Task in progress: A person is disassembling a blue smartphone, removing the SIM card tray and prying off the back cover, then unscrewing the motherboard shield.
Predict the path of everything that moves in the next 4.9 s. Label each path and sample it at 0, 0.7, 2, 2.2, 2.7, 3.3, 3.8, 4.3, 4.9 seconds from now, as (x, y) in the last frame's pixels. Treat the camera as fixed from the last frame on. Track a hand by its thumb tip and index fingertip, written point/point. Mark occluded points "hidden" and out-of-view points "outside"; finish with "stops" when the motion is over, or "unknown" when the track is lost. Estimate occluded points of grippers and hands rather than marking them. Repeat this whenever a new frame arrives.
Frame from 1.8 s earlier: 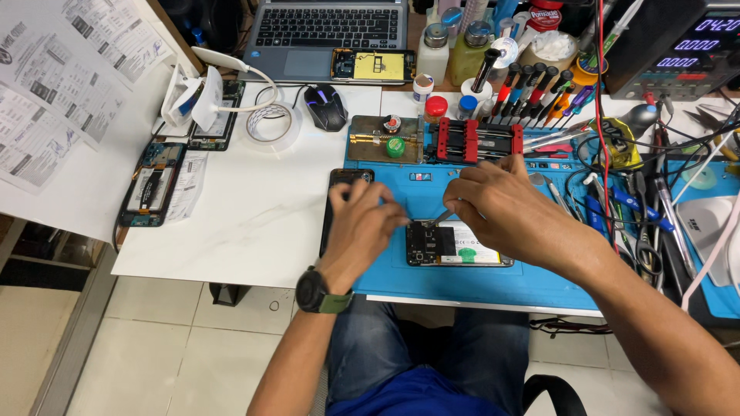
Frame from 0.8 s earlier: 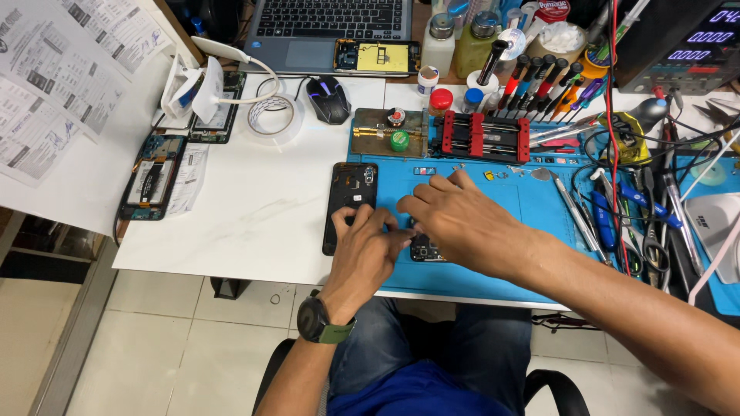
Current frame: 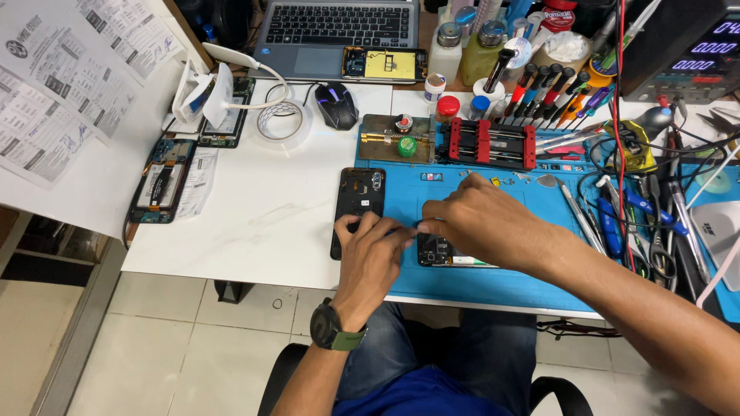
left hand: (413, 246)/(414, 245) (412, 243)/(411, 243) (421, 249)/(420, 249) (420, 248)/(422, 248) (424, 248)/(423, 247) (366, 226)/(369, 220) (417, 265)/(417, 259) stops
right hand: (429, 239)/(433, 235) (443, 231)/(441, 235) (430, 242)/(430, 229) (432, 238)/(435, 230) (448, 230)/(449, 236) (440, 246)/(450, 253) (429, 261)/(424, 249) (441, 257)/(428, 250) (427, 254)/(437, 252)

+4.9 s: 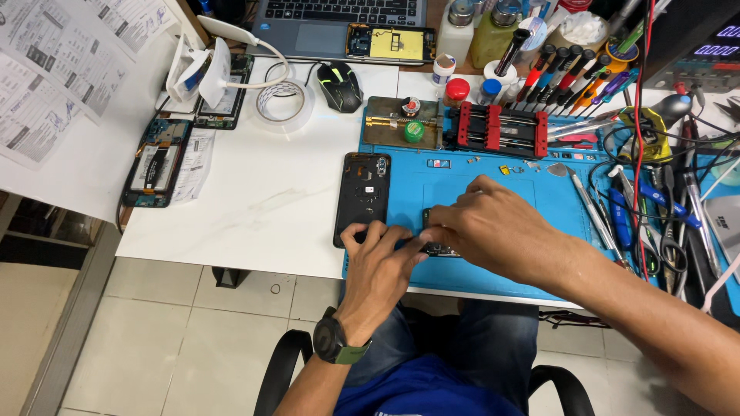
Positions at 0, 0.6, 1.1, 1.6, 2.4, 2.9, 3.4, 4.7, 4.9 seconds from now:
left hand: (425, 260)/(425, 248) (396, 235)/(392, 236) (411, 251)/(410, 236) (436, 259)/(424, 242) (432, 259)/(422, 243) (430, 250)/(428, 248) (368, 216)/(373, 206) (447, 261)/(434, 239) (460, 268)/(448, 247)
right hand: (432, 245)/(443, 242) (453, 241)/(457, 248) (452, 240)/(458, 246) (444, 255)/(449, 243) (451, 248)/(462, 248) (469, 238)/(480, 250) (478, 235)/(488, 253) (465, 247)/(468, 239) (474, 247)/(477, 249)

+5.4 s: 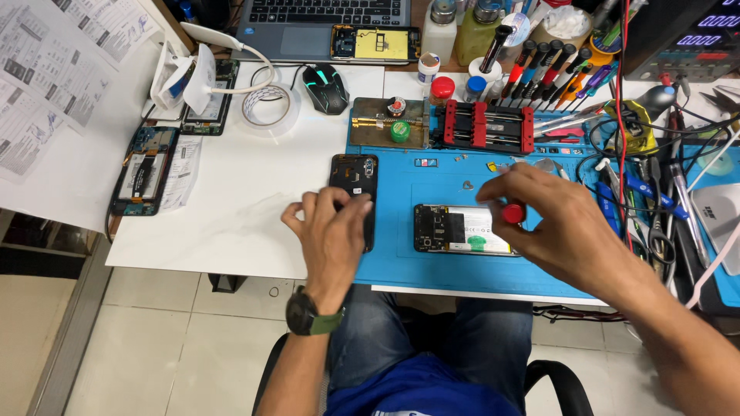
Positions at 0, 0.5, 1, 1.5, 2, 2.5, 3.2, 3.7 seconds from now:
red-capped precision screwdriver: (512, 213) (467, 244) (475, 235) (554, 193) (489, 237) (447, 244) (449, 241) (482, 222)
black motherboard shield: (437, 228) (437, 228) (434, 222) (358, 187) stops
left hand: (372, 215)/(375, 206) (423, 258)/(426, 197) (429, 259)/(440, 194) (372, 226)/(354, 159) (412, 250)/(397, 186) (436, 258)/(422, 192) (436, 258)/(425, 198) (438, 258)/(426, 199)
right hand: (496, 219)/(480, 209) (461, 249)/(460, 223) (454, 233)/(455, 235) (537, 183)/(517, 179) (485, 231)/(479, 217) (462, 237)/(458, 235) (459, 239)/(458, 231) (473, 234)/(467, 213)

